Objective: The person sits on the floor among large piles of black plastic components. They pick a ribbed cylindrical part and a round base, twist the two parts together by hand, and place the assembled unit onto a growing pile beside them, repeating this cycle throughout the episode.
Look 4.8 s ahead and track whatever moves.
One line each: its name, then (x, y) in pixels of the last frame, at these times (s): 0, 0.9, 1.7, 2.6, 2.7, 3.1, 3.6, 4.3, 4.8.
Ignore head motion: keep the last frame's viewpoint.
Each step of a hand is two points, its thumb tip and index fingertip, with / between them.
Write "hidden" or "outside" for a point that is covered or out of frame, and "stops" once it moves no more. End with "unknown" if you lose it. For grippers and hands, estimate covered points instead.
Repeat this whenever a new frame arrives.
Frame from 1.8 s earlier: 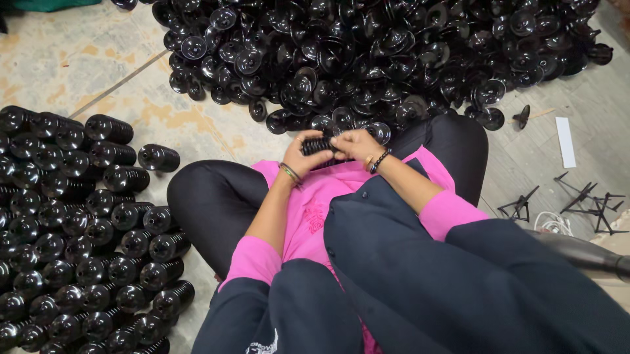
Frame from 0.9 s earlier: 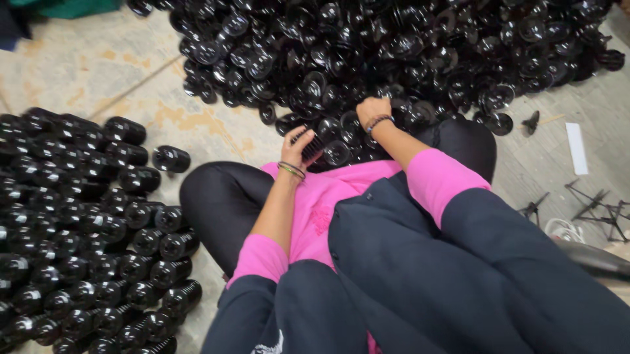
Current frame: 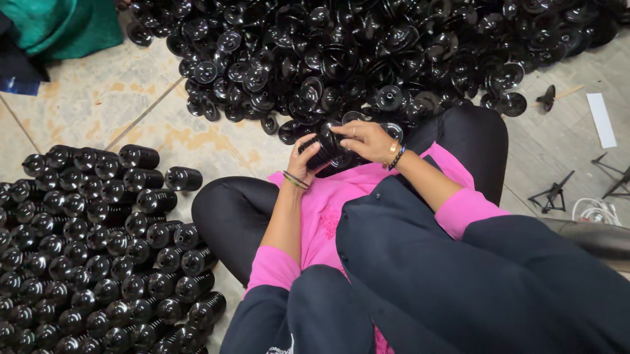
ribbed stack of black discs: (321, 148) (323, 147) (231, 138) (199, 162) stops
ribbed stack of black discs: hidden hidden hidden hidden hidden (293, 158) (313, 155) (301, 160) (312, 159)
left hand: (316, 145)/(314, 136) (332, 155)/(318, 137) (247, 127)/(217, 142) (293, 132)/(277, 136) (305, 145)/(296, 149) (273, 136)/(287, 138) (289, 136)/(316, 132) (287, 132)/(297, 141) (295, 137)/(313, 136)
right hand: (346, 143)/(336, 130) (349, 142)/(343, 136) (363, 119)/(360, 108) (332, 125)/(332, 122) (330, 135)/(329, 131) (310, 142)/(308, 126) (321, 156)/(317, 145) (348, 148)/(338, 127) (331, 146)/(333, 135)

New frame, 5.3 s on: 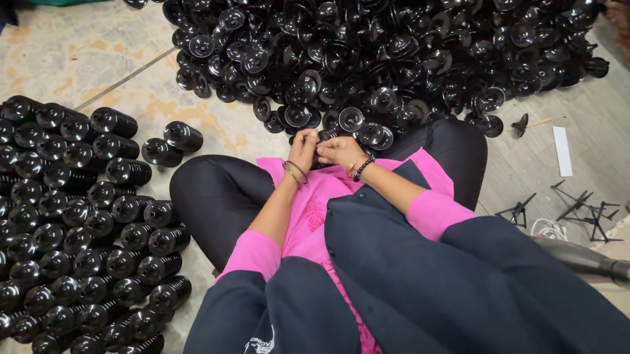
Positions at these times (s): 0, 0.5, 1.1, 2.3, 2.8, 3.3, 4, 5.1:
ribbed stack of black discs: (317, 150) (307, 147) (308, 141) (311, 143) (300, 138) (295, 142) (304, 133) (308, 137)
round black plastic disc: (351, 119) (351, 120) (330, 132) hidden hidden hidden hidden hidden
left hand: (314, 129)/(316, 125) (298, 123)/(307, 126) (316, 133)/(305, 125) (308, 132)/(307, 129) (300, 126)/(292, 124) (297, 126)/(286, 128) (319, 133)/(300, 120) (319, 139)/(302, 123)
right hand: (320, 148)/(317, 149) (360, 127)/(360, 122) (333, 128)/(332, 126) (328, 140)/(323, 132) (339, 112)/(336, 108) (337, 130)/(335, 130) (324, 118)/(318, 119) (330, 129)/(330, 134)

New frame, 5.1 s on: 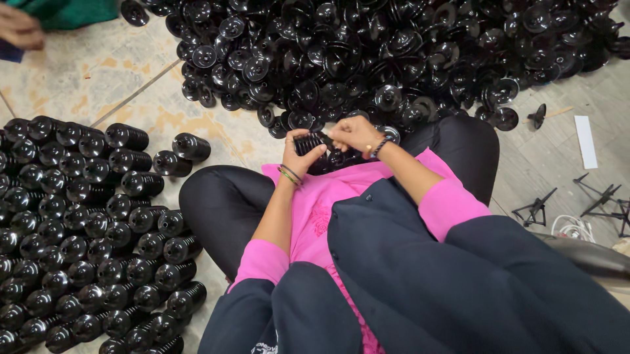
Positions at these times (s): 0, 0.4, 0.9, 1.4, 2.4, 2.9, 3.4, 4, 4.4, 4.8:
ribbed stack of black discs: (191, 148) (191, 148) (191, 148) (191, 148) (191, 148) (191, 148) (191, 148) (140, 156) (137, 176) (137, 176)
ribbed stack of black discs: (310, 144) (296, 139) (301, 140) (274, 136) (308, 144) (259, 141) (213, 153) (161, 167) (156, 194) (156, 194)
ribbed stack of black discs: (172, 163) (172, 163) (172, 163) (172, 163) (172, 163) (172, 163) (172, 163) (139, 179) (125, 202) (125, 202)
left hand: (321, 145)/(304, 130) (297, 137)/(287, 127) (313, 145)/(294, 130) (264, 126)/(255, 129) (311, 143)/(301, 131) (248, 122)/(256, 133) (221, 128)/(215, 121) (156, 126)/(149, 127) (138, 107)/(140, 112) (237, 58)/(236, 63)
right hand: (332, 134)/(333, 139) (318, 124)/(315, 124) (324, 130)/(323, 134) (300, 155)/(292, 145) (333, 143)/(327, 132) (255, 135)/(251, 128) (224, 149)/(222, 131) (132, 125)/(119, 142) (162, 118)/(152, 106) (235, 67)/(246, 49)

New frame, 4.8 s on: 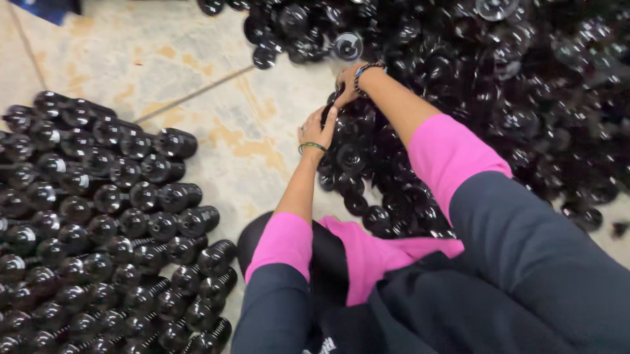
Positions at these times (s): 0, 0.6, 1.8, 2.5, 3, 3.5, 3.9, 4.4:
ribbed stack of black discs: hidden hidden hidden (405, 273) (409, 260) (403, 257) (409, 260) (417, 264)
left hand: (335, 105)/(324, 102) (423, 168)/(423, 163) (432, 200)/(403, 193) (411, 258)/(408, 255) (417, 257)/(413, 238) (406, 255)/(407, 242) (413, 259)/(407, 236) (400, 245)/(413, 239)
right hand: (332, 118)/(342, 92) (445, 203)/(449, 183) (534, 204)/(547, 187) (465, 237)/(476, 214) (458, 258)/(454, 250) (438, 277)/(431, 253) (416, 281)/(413, 242) (425, 281)/(436, 253)

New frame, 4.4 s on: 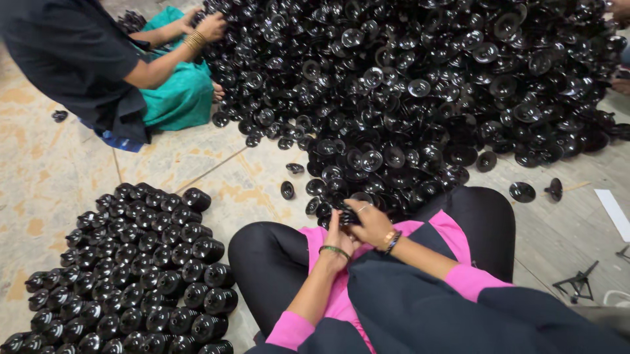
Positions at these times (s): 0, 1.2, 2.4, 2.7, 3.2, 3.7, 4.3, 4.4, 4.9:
ribbed stack of black discs: (346, 218) (342, 221) (339, 223) (341, 224) (332, 215) (321, 208) (330, 215) (335, 214) (340, 219)
left hand: (333, 209)/(346, 207) (346, 221)/(341, 208) (334, 210)/(334, 208) (342, 218)/(339, 208) (340, 215)/(332, 202) (325, 203)/(317, 197) (331, 212)/(327, 202) (338, 214)/(332, 201) (343, 219)/(336, 204)
right hand: (350, 224)/(348, 199) (355, 218)/(352, 215) (355, 225)/(345, 210) (360, 220)/(356, 216) (345, 207)/(345, 209) (355, 181)/(355, 174) (350, 214)/(351, 207) (355, 209)/(352, 201) (360, 212)/(356, 209)

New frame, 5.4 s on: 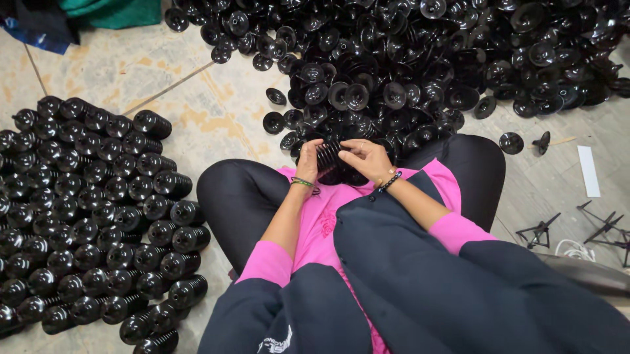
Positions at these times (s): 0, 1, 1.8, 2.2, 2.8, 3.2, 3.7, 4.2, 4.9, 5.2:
ribbed stack of black discs: (329, 156) (333, 156) (313, 152) (313, 153) (311, 151) (316, 152) (328, 160) (328, 157) (287, 136) (196, 135)
left hand: (310, 142)/(321, 141) (310, 144)/(325, 143) (306, 143)/(307, 139) (305, 143)/(307, 138) (304, 142)/(306, 137) (310, 143)/(310, 140) (324, 157)/(321, 147) (327, 160)/(321, 145) (292, 155)/(287, 120) (215, 135)/(184, 121)
right hand: (345, 155)/(343, 145) (335, 164)/(345, 143) (336, 171)/(333, 149) (524, 325)/(517, 333) (372, 161)/(375, 136) (390, 120)/(393, 120) (353, 153)/(353, 145) (358, 150)/(352, 147) (319, 113)/(313, 103) (356, 95)/(359, 80)

